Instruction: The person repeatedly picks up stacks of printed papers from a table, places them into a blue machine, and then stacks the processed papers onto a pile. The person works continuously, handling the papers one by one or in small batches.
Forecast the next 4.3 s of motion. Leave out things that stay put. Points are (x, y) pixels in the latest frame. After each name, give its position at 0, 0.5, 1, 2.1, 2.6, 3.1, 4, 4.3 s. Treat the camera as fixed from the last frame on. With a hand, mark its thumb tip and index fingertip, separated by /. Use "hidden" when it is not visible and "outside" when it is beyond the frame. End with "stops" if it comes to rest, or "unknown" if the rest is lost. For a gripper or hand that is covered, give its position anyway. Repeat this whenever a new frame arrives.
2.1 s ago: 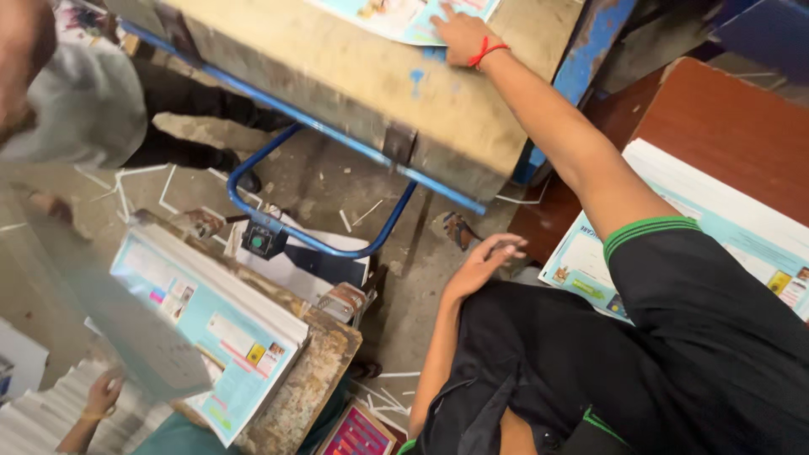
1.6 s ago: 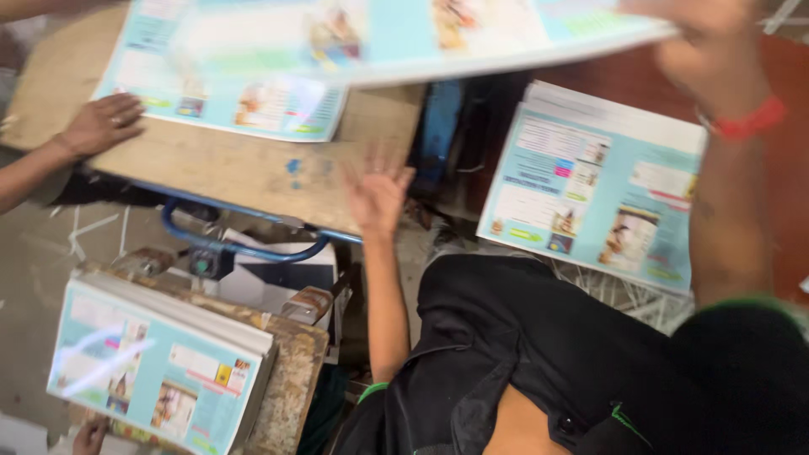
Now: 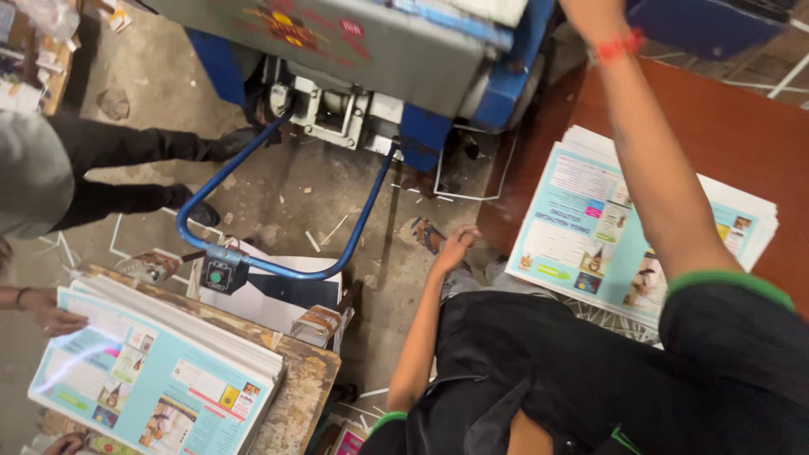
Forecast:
stack of light blue printed sheets: (626, 234) (626, 234) (626, 234) (626, 234) (626, 234) (626, 234) (624, 216) (628, 227)
light blue printed sheet: hidden hidden (609, 167) (597, 222) (597, 222) (597, 222) hidden hidden
left hand: (478, 230)/(482, 225) (458, 214)/(482, 202) (414, 203)/(449, 180) (487, 218)/(485, 218) (445, 204)/(460, 200) (481, 216)/(491, 216) (542, 233)/(525, 230) (537, 243)/(523, 239)

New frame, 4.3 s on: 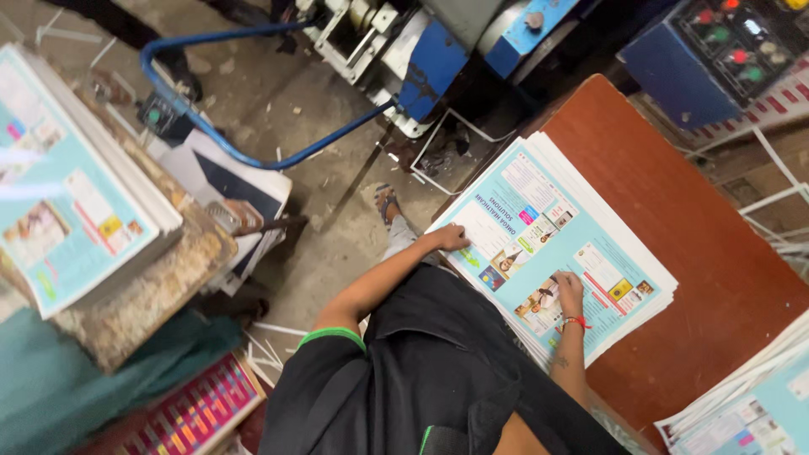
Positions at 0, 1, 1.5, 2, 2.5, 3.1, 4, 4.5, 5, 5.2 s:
stack of light blue printed sheets: (554, 253) (532, 233) (560, 254) (570, 262) (572, 272) (591, 291) (665, 334) (640, 332) (672, 309) (676, 309)
left hand: (476, 242)/(466, 236) (438, 219)/(438, 225) (485, 195)/(473, 183) (489, 194)/(474, 179) (513, 182)/(501, 180) (547, 220)/(543, 204) (566, 188)/(568, 177) (542, 143)/(533, 153) (557, 94)/(548, 107) (564, 96)/(550, 116)
right hand: (554, 264)/(551, 268) (436, 182)/(434, 181) (615, 318)/(627, 329) (611, 322)/(602, 337) (614, 362)/(591, 374) (590, 383)/(569, 372) (701, 448)/(709, 429) (672, 422)/(636, 378) (722, 415)/(686, 370) (741, 413)/(698, 365)

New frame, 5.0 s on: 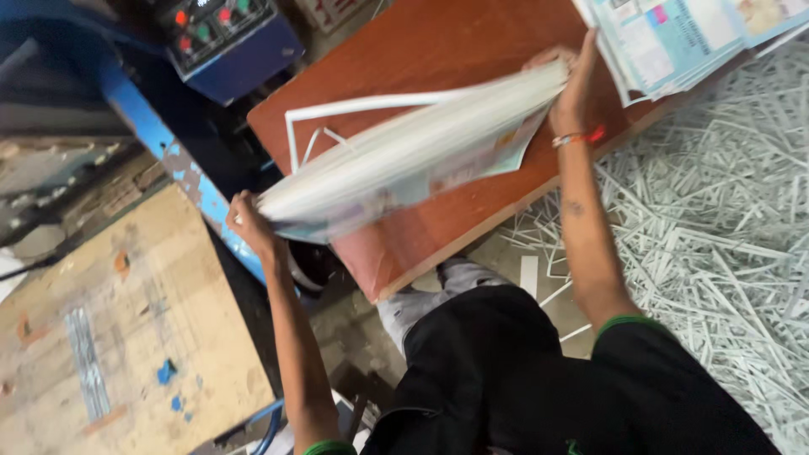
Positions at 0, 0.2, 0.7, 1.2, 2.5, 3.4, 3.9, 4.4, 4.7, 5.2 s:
stack of light blue printed sheets: (415, 154) (407, 160) (422, 192) (397, 213) (457, 212) (454, 159) (435, 144) (444, 165) (440, 192) (413, 192)
left hand: (245, 197)/(258, 202) (245, 195)/(264, 203) (258, 209)/(275, 216) (224, 222)/(244, 224) (286, 213)/(322, 229) (259, 221)/(294, 218) (307, 203)/(311, 191) (358, 225)/(325, 211) (360, 234)/(327, 222) (344, 243)/(317, 242)
right hand: (595, 48)/(543, 75) (585, 39)/(534, 69) (566, 45)/(550, 60) (554, 86)/(525, 109) (549, 88)/(563, 102) (640, 35)/(604, 59) (611, 22)/(572, 11) (567, 83)/(582, 41) (550, 122)/(551, 80) (530, 118)/(550, 74)

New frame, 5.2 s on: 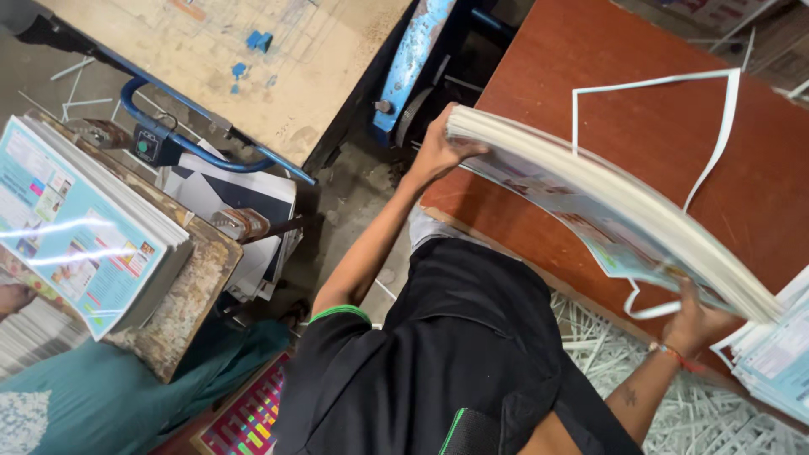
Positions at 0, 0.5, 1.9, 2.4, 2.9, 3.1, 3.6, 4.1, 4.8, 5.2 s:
stack of light blue printed sheets: (607, 209) (611, 199) (567, 212) (565, 214) (566, 212) (565, 220) (563, 226) (563, 218) (568, 200) (579, 205)
left hand: (488, 150)/(475, 119) (485, 149)/(475, 127) (492, 143)/(459, 129) (492, 142)/(458, 130) (505, 134)/(484, 126) (480, 121)/(485, 132) (469, 166)/(467, 170) (476, 186)/(470, 170) (469, 188)/(443, 149) (477, 191)/(447, 163)
right hand: (686, 274)/(745, 275) (675, 264)/(704, 262) (647, 235)/(653, 232) (648, 234)/(655, 231) (655, 238)/(658, 239) (666, 259)/(672, 263) (634, 294)/(627, 292) (629, 278)/(627, 279) (643, 268)/(645, 275) (653, 272)/(659, 269)

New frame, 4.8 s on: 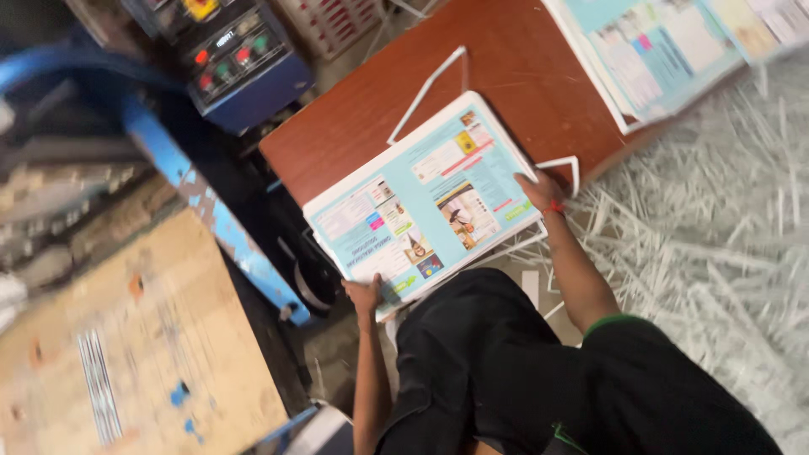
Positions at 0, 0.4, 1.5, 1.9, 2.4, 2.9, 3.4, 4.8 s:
stack of light blue printed sheets: (423, 206) (432, 200) (403, 223) (389, 229) (406, 225) stops
light blue printed sheet: hidden hidden hidden hidden hidden outside outside (282, 294)
left hand: (380, 270)/(341, 273) (390, 263)/(357, 273) (408, 276)/(390, 270) (406, 275)/(391, 268) (402, 275)/(396, 274) (386, 286)/(390, 289) (386, 273)/(392, 288) (409, 261)/(411, 254)
right hand: (513, 174)/(524, 172) (514, 171)/(519, 163) (412, 174)/(429, 203) (403, 180)/(422, 206) (401, 188)/(426, 206) (396, 217)/(419, 226) (407, 208)/(423, 219) (429, 213)/(429, 193)

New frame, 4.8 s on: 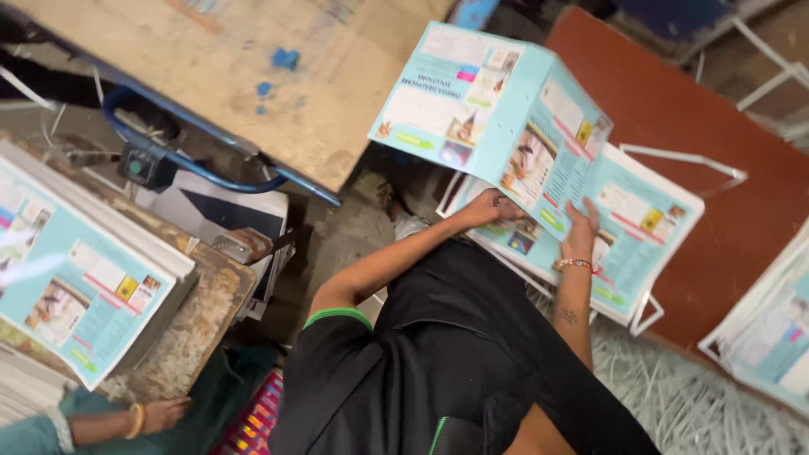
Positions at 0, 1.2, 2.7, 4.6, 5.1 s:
light blue printed sheet: (499, 120) (537, 230) (557, 236) stops
light blue printed sheet: hidden hidden (266, 6) hidden outside
left hand: (515, 213)/(518, 210) (470, 208)/(460, 173) (389, 238)/(390, 244) (379, 191)/(385, 194) (389, 149)/(407, 149)
right hand: (577, 210)/(585, 196) (547, 184)/(568, 171) (530, 195)/(535, 197) (543, 71)/(546, 59) outside

